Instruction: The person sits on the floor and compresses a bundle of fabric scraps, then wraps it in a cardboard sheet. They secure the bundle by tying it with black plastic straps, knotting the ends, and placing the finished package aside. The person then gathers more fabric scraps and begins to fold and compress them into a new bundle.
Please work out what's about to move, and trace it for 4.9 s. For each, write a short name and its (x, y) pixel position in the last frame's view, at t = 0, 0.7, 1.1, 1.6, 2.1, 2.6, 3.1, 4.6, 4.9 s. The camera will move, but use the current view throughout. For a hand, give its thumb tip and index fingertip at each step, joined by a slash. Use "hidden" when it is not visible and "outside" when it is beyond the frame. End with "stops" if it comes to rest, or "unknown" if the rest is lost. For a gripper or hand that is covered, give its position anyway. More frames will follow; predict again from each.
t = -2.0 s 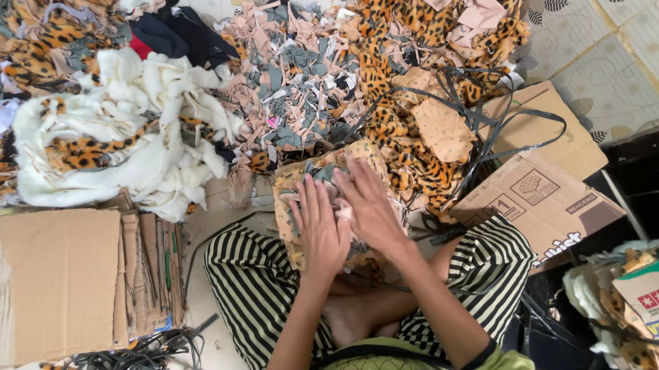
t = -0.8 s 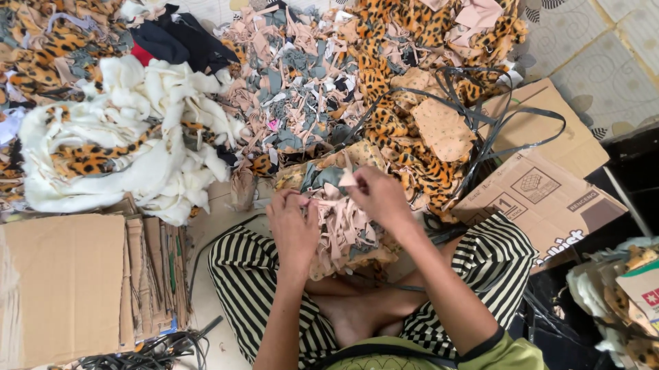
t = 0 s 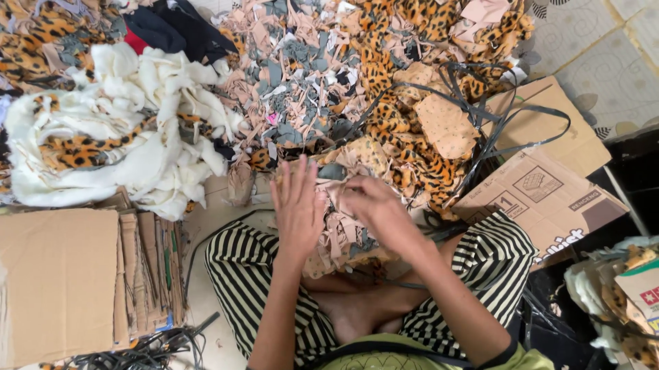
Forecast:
peach dotted fabric piece: (446, 126) (446, 126) (446, 126) (446, 126) (446, 126) (446, 126) (446, 126) (368, 176) (340, 176)
left hand: (322, 190)/(315, 162) (353, 200)/(343, 168) (355, 194)/(342, 163) (343, 198)/(331, 172) (356, 202)/(330, 173) (358, 203)/(331, 172) (369, 196)/(352, 164) (354, 170)/(350, 155) (305, 166)/(295, 160)
right hand: (345, 205)/(335, 204) (360, 195)/(364, 180) (376, 200)/(374, 194) (341, 193)/(336, 167) (377, 167)/(364, 146) (368, 157)/(364, 153) (373, 196)/(370, 188) (386, 167)/(390, 150) (350, 175)/(367, 168)

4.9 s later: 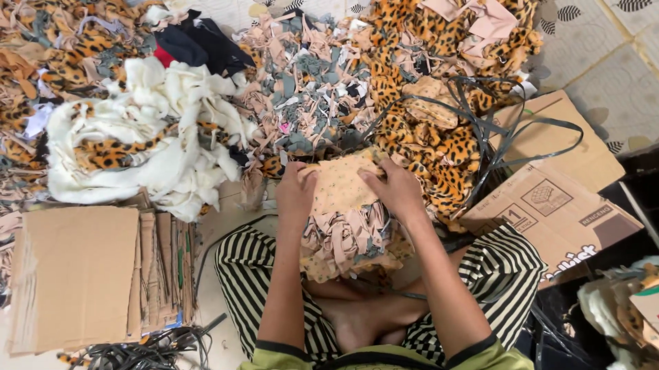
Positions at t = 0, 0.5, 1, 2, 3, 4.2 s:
peach dotted piece with leopard-print back: hidden hidden hidden (429, 228) (360, 241) (376, 235)
left hand: (311, 172)/(303, 167) (339, 192)/(329, 168) (341, 191)/(329, 167) (363, 196)/(383, 191) (329, 234)/(317, 220) (314, 201)/(300, 191)
right hand: (355, 182)/(372, 176) (345, 185)/(344, 161) (347, 187)/(346, 160) (409, 207)/(406, 194) (381, 213)/(388, 207) (389, 175)/(392, 178)

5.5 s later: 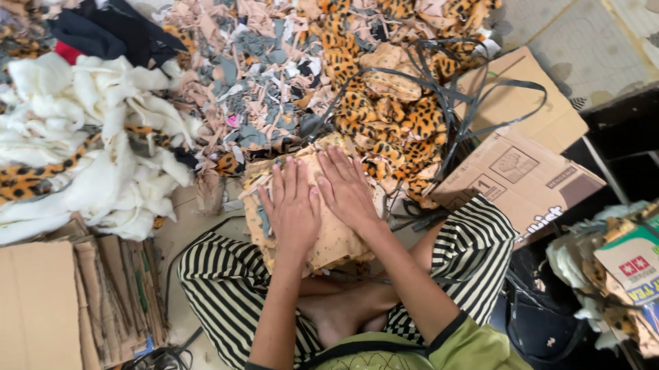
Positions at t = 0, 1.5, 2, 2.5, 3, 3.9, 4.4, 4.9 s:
narrow peach strip with leopard-print back: hidden (381, 160) (293, 220) (270, 228) (268, 225) (274, 218) (284, 232) (285, 230)
left hand: (313, 191)/(302, 163) (379, 173)/(376, 146) (278, 180)/(255, 155) (258, 174)/(246, 159) (248, 172)/(244, 173) (311, 229)/(269, 206) (245, 195)/(244, 190) (259, 199)/(258, 200)
right hand: (318, 180)/(318, 155) (409, 197)/(402, 182) (306, 253)/(310, 238) (292, 279)/(302, 267) (293, 279)/(297, 275) (270, 208)/(256, 183) stops

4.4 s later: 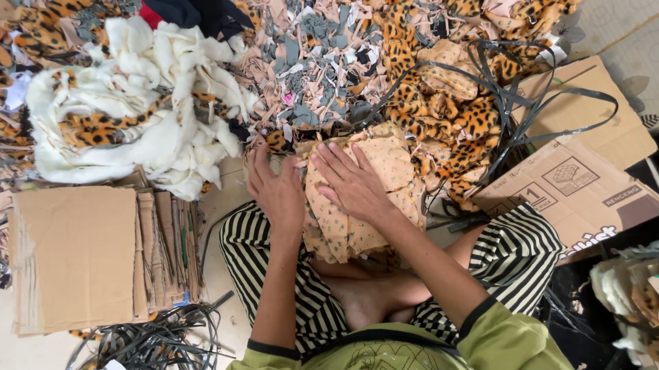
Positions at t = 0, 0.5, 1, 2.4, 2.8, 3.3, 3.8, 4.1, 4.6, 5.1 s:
peach dotted piece with leopard-print back: (391, 214) (391, 214) (391, 214) (391, 214) (389, 222) (387, 222) (381, 224) stops
narrow peach strip with leopard-print back: (329, 209) (331, 206) (330, 209) (326, 193) stops
left hand: (294, 170)/(294, 164) (306, 175)/(304, 176) (307, 178)/(301, 182) (329, 211)/(310, 189) (370, 183)/(365, 155) (377, 187)/(372, 159) (355, 176)/(348, 151) (341, 176)/(340, 153) (341, 213)/(327, 187) (357, 189)/(332, 162)
right hand: (316, 189)/(311, 156) (316, 188)/(312, 156) (311, 190)/(308, 160) (343, 180)/(333, 151) (408, 197)/(414, 190) (402, 201)/(409, 198) (405, 171)/(416, 159) (408, 175)/(421, 157) (368, 189)/(351, 183) (351, 181)/(343, 159)

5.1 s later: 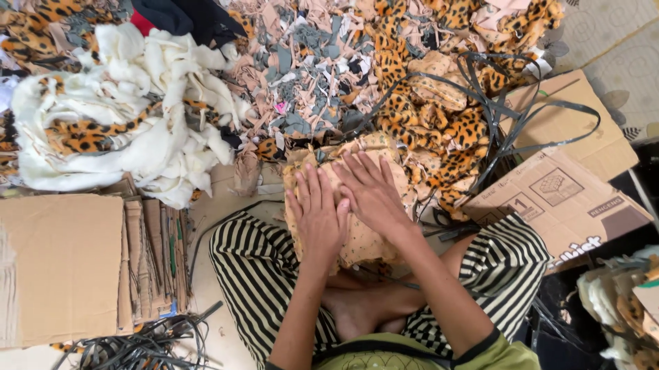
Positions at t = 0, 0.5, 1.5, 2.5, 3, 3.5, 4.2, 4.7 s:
bundle of fabric scraps: (350, 203) (344, 203) (348, 197) (361, 200) (373, 202) (393, 198) stops
printed cardboard sheet: (560, 203) (560, 203) (560, 203) (560, 203) (560, 203) (564, 202) outside (368, 208)
left hand: (347, 198)/(323, 170) (349, 197)/(320, 171) (342, 189)/(326, 163) (346, 194)/(332, 165) (355, 196)/(343, 167) (542, 184)/(540, 161) (619, 188)/(609, 144) (335, 203)/(308, 178)
right hand: (341, 189)/(333, 167) (321, 156)/(321, 154) (343, 187)/(336, 159) (351, 190)/(346, 163) (362, 191)/(362, 165) (575, 221)/(607, 212) outside (413, 189)/(432, 162)

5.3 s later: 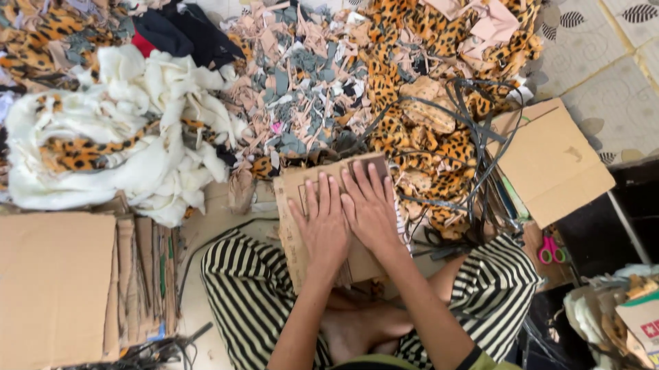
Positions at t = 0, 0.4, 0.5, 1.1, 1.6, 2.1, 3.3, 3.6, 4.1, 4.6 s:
black plastic strap: hidden hidden hidden (398, 310) (433, 331) (367, 222) (344, 198) (351, 198) (347, 226) (343, 224)
left hand: (341, 210)/(333, 179) (343, 202)/(336, 177) (344, 202)/(339, 177) (365, 205)/(353, 178) (365, 204)/(351, 177) (354, 207)/(355, 211) (341, 205)/(350, 213) (345, 204)/(351, 210) (361, 202)/(358, 201) (321, 195)/(331, 190)
right hand: (343, 198)/(343, 171) (345, 197)/(341, 171) (345, 196)/(343, 170) (373, 313)/(381, 298) (434, 316)/(439, 330) (367, 174)/(368, 191) (366, 173)/(360, 179) (367, 209)/(357, 213) (352, 226)/(352, 225) (351, 219)/(357, 217)

